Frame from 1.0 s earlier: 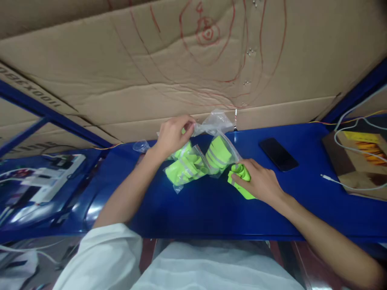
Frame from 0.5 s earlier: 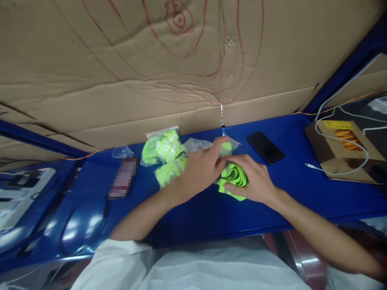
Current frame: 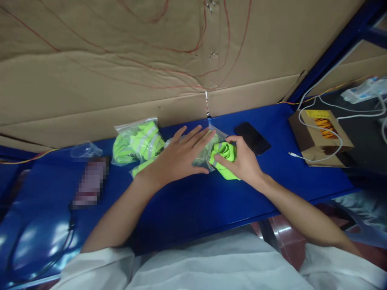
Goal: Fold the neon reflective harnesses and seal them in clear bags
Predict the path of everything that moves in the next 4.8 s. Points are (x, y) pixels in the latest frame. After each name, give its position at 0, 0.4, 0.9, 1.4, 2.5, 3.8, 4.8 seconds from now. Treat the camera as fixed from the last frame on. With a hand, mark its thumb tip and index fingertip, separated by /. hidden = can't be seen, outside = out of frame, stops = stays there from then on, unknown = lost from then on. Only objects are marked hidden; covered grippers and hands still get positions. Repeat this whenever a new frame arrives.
neon reflective harness: (225, 160) (223, 156) (229, 161) (228, 190) (243, 182) (241, 181) (245, 153)
clear zip bag: (201, 153) (190, 154) (185, 154) (190, 156) (189, 156) (178, 167) (168, 162)
left hand: (206, 170)/(214, 133) (211, 170)/(219, 135) (212, 169)/(217, 139) (210, 151)/(207, 147) (188, 141)/(189, 141) (180, 151)/(185, 146) (215, 274)/(204, 206)
right hand: (215, 156)/(225, 141) (212, 160)/(222, 143) (219, 149)/(228, 142) (222, 200)/(208, 169) (240, 175)/(228, 162) (238, 164)/(224, 160) (243, 150)/(252, 130)

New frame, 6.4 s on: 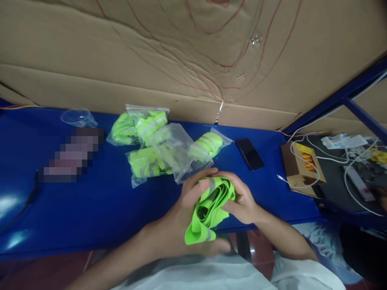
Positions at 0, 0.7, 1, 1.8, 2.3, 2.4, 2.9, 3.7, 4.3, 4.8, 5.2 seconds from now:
neon reflective harness: (210, 206) (207, 209) (217, 182) (214, 181) (224, 176) (225, 177) (217, 170) (218, 174) (215, 167) (220, 169) (183, 173)
clear zip bag: (180, 151) (180, 151) (180, 151) (171, 152) (190, 162) (181, 155) (174, 151) (178, 161) (180, 173) (176, 170) (179, 173)
right hand: (215, 207)/(211, 176) (206, 216)/(204, 190) (213, 176)/(214, 167) (209, 171)/(216, 166) (216, 168)/(224, 160) (215, 169)/(224, 161) (217, 167)/(221, 153) (214, 173)/(219, 160) (214, 174)/(218, 162) (214, 175)/(214, 162) (208, 187)/(199, 172)

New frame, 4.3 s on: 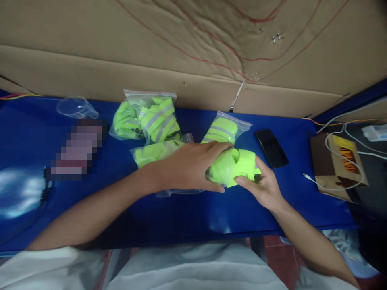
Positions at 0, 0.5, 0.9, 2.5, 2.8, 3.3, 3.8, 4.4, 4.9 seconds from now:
neon reflective harness: (235, 168) (241, 171) (197, 175) (183, 197) (191, 187) (197, 187) (201, 190) (206, 187) (201, 183)
clear zip bag: (193, 174) (188, 173) (192, 177) (190, 190) (197, 184) (200, 184) (205, 188) (212, 184) (205, 180)
left hand: (223, 188)/(231, 147) (226, 178)/(252, 148) (232, 181)/(264, 168) (203, 187)/(208, 186) (205, 171)/(196, 173) (193, 164)/(192, 167) (183, 166)/(182, 170) (184, 160)/(192, 164) (183, 149)/(192, 145)
right hand: (234, 178)/(237, 161) (234, 180)/(233, 161) (225, 191)/(216, 174) (179, 284)/(186, 275) (223, 191)/(213, 179) (235, 173)/(233, 178) (235, 179)/(239, 182) (240, 171)/(241, 174) (238, 165)/(236, 170)

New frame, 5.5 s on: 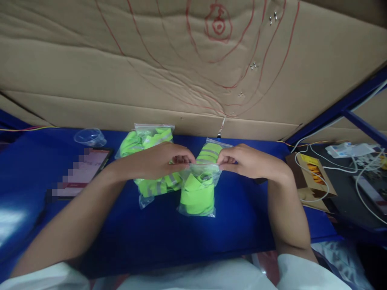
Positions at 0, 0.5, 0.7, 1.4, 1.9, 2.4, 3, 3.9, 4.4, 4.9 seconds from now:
neon reflective harness: (198, 194) (196, 193) (196, 194) (195, 195) (202, 193) (203, 192) (203, 190) (202, 186) (203, 182) (205, 199)
clear zip bag: (199, 189) (197, 189) (197, 190) (196, 191) (202, 191) (203, 189) (204, 186) (203, 183) (204, 179) (208, 194)
left hand: (191, 166)/(193, 166) (200, 166)/(197, 169) (199, 167)/(197, 170) (204, 165)/(202, 168) (197, 167)/(197, 170) (190, 165)/(189, 169) (184, 160)/(184, 163) (197, 157)/(198, 159) (200, 158)/(197, 161) (209, 184)/(204, 191)
right hand: (220, 168)/(220, 169) (216, 166)/(218, 168) (215, 167)/(220, 169) (217, 170)/(217, 172) (217, 169)/(217, 170) (221, 168)/(219, 169) (227, 166)/(224, 167) (209, 163)/(208, 163) (205, 156)/(203, 159) (229, 192)/(230, 195)

